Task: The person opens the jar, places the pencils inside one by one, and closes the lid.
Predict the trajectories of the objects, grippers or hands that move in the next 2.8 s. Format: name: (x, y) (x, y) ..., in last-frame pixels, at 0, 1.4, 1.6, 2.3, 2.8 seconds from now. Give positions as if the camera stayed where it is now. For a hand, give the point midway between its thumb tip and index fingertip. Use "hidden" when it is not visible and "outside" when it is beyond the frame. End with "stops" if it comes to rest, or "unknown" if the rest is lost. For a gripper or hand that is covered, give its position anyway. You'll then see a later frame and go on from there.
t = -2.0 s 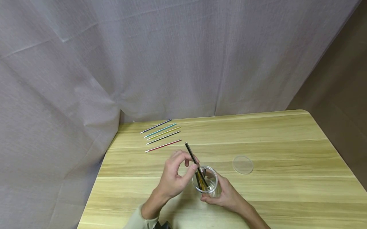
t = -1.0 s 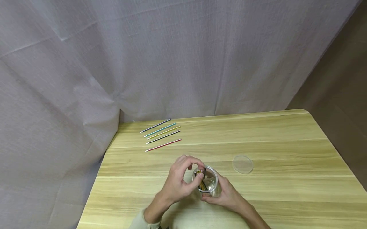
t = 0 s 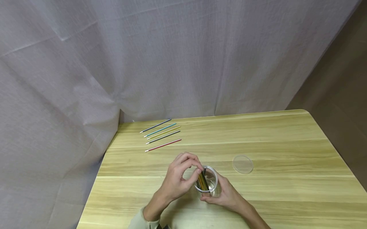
left hand: (207, 168) (175, 140) (174, 139) (168, 142) (167, 144)

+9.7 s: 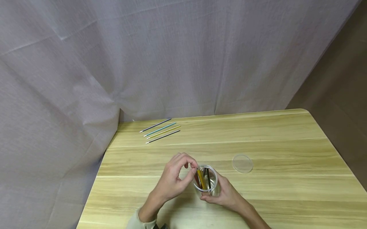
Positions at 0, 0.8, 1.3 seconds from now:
left hand: (202, 167) (200, 163) (190, 151)

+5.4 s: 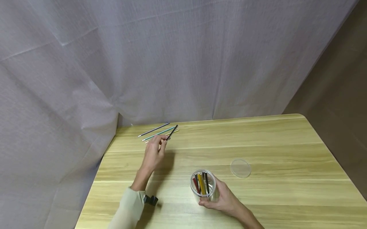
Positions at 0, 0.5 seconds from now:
dark brown pencil: (168, 138) (175, 140)
left hand: (174, 139) (182, 141)

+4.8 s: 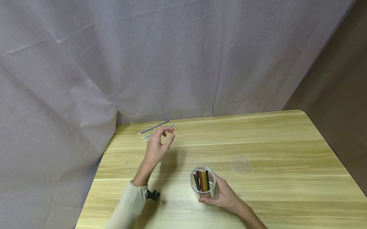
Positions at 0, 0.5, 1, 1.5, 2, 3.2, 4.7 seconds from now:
yellow pencil: (164, 133) (164, 133) (164, 133) (163, 134) (164, 134) (166, 132) (176, 136)
left hand: (180, 132) (173, 129) (171, 131) (170, 133) (170, 134) (172, 131) (183, 137)

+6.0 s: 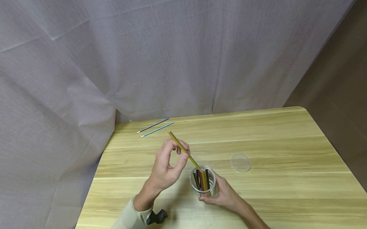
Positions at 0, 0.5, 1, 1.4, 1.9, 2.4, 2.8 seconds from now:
yellow pencil: (186, 152) (194, 157) (204, 176) stops
left hand: (194, 151) (202, 157) (208, 162) (208, 163) (212, 166) (209, 166) (203, 155)

